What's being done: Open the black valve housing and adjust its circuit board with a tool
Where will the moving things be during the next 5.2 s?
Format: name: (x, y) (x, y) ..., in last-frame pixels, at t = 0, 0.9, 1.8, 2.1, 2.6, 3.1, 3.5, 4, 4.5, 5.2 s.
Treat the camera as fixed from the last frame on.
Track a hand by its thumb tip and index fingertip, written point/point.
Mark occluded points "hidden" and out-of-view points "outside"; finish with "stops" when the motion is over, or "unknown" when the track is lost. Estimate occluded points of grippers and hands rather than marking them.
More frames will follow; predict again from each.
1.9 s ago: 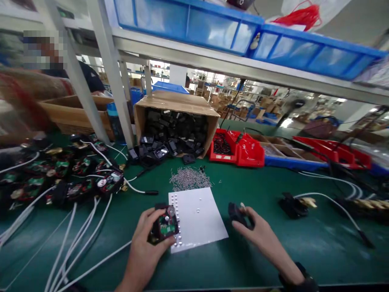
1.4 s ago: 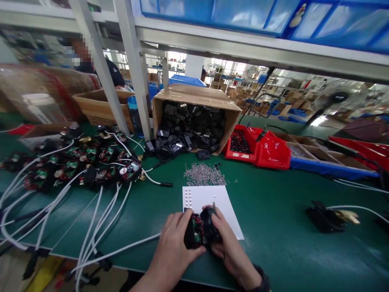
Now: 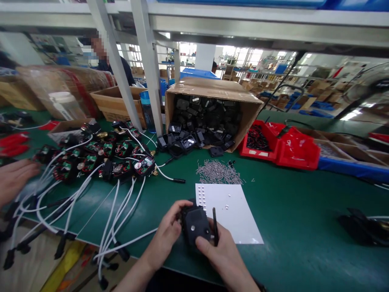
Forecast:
black valve housing with circuit board and white cable: (190, 222) (191, 225) (193, 225) (195, 227) (194, 229) stops
black plastic housing cover: (198, 226) (193, 232) (197, 232) (227, 234) (226, 223) stops
dark metal tweezers: (215, 226) hidden (201, 231) (244, 237) (285, 254) (237, 239) (231, 234) (233, 236) (231, 237) (232, 256)
left hand: (186, 228)/(192, 207) (194, 206)/(200, 212) (198, 249)/(195, 210) (203, 253)/(196, 212) (204, 258)/(194, 212) (207, 262)/(196, 214) (207, 265)/(197, 215) (207, 265)/(198, 214) (207, 267)/(198, 216) (208, 264)/(198, 216)

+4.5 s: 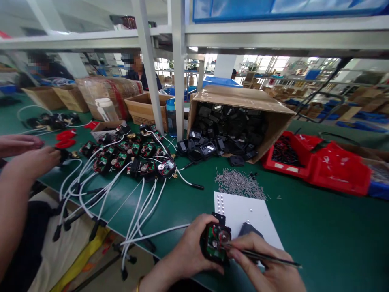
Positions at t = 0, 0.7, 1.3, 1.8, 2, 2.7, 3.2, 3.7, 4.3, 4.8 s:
black valve housing with circuit board and white cable: (216, 242) (218, 242) (218, 240) (217, 239) (218, 239) (217, 238) (215, 239) (215, 237) (223, 239) (227, 243)
black plastic housing cover: (250, 231) (250, 231) (250, 231) (250, 231) (250, 231) (250, 231) (250, 231) (250, 231) (262, 240) (239, 246)
dark metal tweezers: (263, 256) (265, 278) (265, 276) (243, 291) (245, 290) (267, 267) (268, 276) (367, 270) (286, 251) (244, 242)
left hand: (232, 284)/(221, 226) (233, 280)/(221, 227) (228, 270)/(219, 223) (223, 262)/(217, 221) (222, 262)/(217, 221) (228, 270)/(218, 222) (226, 267)/(216, 223) (222, 262)/(214, 220) (227, 260)/(222, 218) (226, 254)/(233, 221)
right hand: (236, 251)/(234, 256) (231, 260)/(228, 265) (235, 260)/(231, 258) (232, 278)/(225, 267) (233, 278)/(226, 267) (238, 250)/(233, 248) (238, 255)/(233, 251) (319, 248)/(303, 244) (266, 236)/(249, 226) (236, 253)/(236, 221)

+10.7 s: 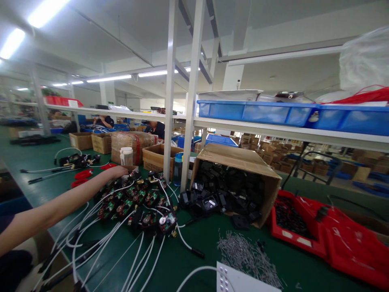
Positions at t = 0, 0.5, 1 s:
left hand: (142, 165)/(148, 173) (188, 242)/(193, 245) (231, 288)/outside

